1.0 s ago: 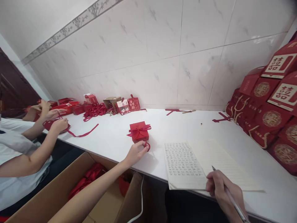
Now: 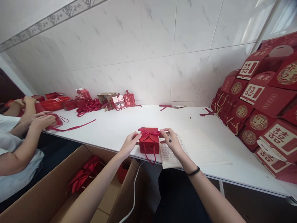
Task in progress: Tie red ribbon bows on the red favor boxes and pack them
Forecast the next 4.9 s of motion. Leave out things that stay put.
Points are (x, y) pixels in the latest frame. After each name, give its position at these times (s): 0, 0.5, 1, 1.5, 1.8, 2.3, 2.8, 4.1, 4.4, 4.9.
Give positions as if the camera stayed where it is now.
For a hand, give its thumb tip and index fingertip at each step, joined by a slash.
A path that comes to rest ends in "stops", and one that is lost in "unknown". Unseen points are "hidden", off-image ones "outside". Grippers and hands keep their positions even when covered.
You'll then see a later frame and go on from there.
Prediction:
small red favor box with satin bow: (149, 140) (150, 145) (151, 147) stops
clear pen with black grip: (169, 137) (177, 137) (178, 137) (177, 138) (178, 138) (181, 139) (175, 145) (169, 145) stops
left hand: (142, 134)/(140, 139) (142, 140)/(141, 144) (142, 143)/(140, 147) (142, 144)/(139, 149) (140, 145)/(137, 151) (136, 151)/(133, 157) (139, 146)/(141, 143) (144, 137)/(142, 139) (146, 141)/(144, 141) (141, 141)/(140, 143)
right hand: (160, 129)/(161, 133) (162, 134)/(164, 134) (163, 133)/(166, 137) (162, 137)/(166, 136) (164, 137)/(167, 137) (165, 137)/(170, 137) (167, 135)/(170, 134) (160, 138)/(161, 138) stops

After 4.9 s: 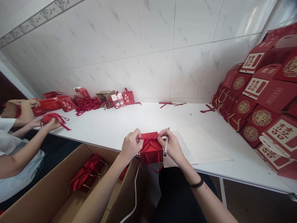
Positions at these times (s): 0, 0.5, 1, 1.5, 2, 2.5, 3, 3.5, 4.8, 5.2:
clear pen with black grip: (167, 144) (166, 144) (167, 144) (167, 144) (167, 141) (167, 135) (182, 154) (173, 139) (168, 138) (169, 138)
left hand: (139, 139)/(139, 141) (142, 137)/(141, 140) (138, 141)/(135, 144) (147, 134)/(147, 136) (149, 143)/(150, 144) (149, 141)/(149, 143) (148, 140)/(149, 143) (144, 139)/(144, 139) (139, 141)/(139, 145) (142, 141)/(141, 145)
right hand: (158, 136)/(159, 137) (158, 137)/(159, 137) (157, 137)/(159, 138) (159, 137)/(160, 137) (158, 134)/(159, 135) (157, 133)/(160, 131) (170, 144)/(176, 144) (164, 134)/(165, 132) (154, 139)/(157, 133) (155, 137)/(158, 131)

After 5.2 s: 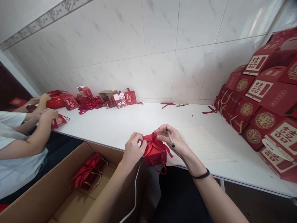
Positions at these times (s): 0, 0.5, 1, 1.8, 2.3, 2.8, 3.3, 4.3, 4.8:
clear pen with black grip: (170, 138) (174, 137) (187, 142) stops
left hand: (143, 140)/(142, 144) (144, 140)/(144, 144) (148, 139)/(147, 143) stops
right hand: (156, 137)/(160, 131) (161, 134)/(164, 132) (202, 134)/(198, 131) (160, 138)/(165, 137) (166, 136)/(166, 137) (166, 136)/(165, 134) (162, 139)/(162, 133) (165, 137)/(163, 137) (164, 138)/(165, 138)

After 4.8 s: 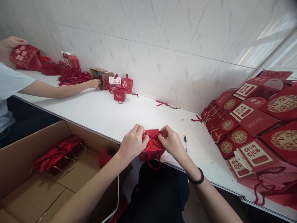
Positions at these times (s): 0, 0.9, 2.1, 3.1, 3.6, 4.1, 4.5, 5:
small red favor box with satin bow: (152, 146) (152, 146) (151, 145) (153, 147) (155, 147) (156, 146) (155, 144) (158, 144)
left hand: (144, 134)/(143, 137) (143, 134)/(143, 136) (145, 127)/(137, 136) (146, 133)/(139, 141) (148, 139)/(141, 146) (151, 139)/(143, 146) (155, 139)/(157, 139) (158, 139)/(157, 140)
right hand: (161, 134)/(161, 135) (162, 136)/(163, 135) (163, 130)/(166, 144) (165, 137)/(166, 147) (166, 144)/(168, 152) (159, 149)/(161, 145) (150, 150)/(148, 149) (149, 156)/(147, 154)

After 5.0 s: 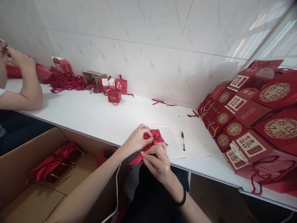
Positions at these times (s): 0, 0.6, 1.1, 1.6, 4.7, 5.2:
clear pen with black grip: (183, 140) (183, 140) (183, 140) (183, 140) (189, 140) (196, 140)
left hand: (153, 138)/(152, 140) (153, 138)/(152, 139) (154, 137)/(153, 137) (146, 132)/(141, 139) unknown
right hand: (144, 156)/(140, 155) (165, 140)/(166, 148) (174, 137)/(173, 143) (159, 131)/(161, 138) (183, 138)/(183, 138) (194, 136)/(188, 136)

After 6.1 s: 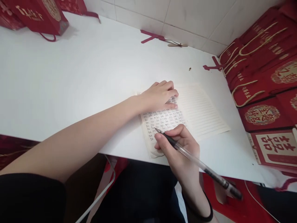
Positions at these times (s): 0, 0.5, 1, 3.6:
clear pen with black grip: (197, 162) (205, 152) (204, 153) hidden
small red favor box with gold lettering and cord handle: (41, 15) (41, 15) (41, 15) (49, 24)
left hand: (176, 108)/(176, 100) (177, 108)/(178, 101) (176, 108)/(177, 101) (52, 23)/(9, 7)
right hand: (157, 133)/(166, 140) (162, 136)/(176, 151) (164, 138)/(175, 152) unknown

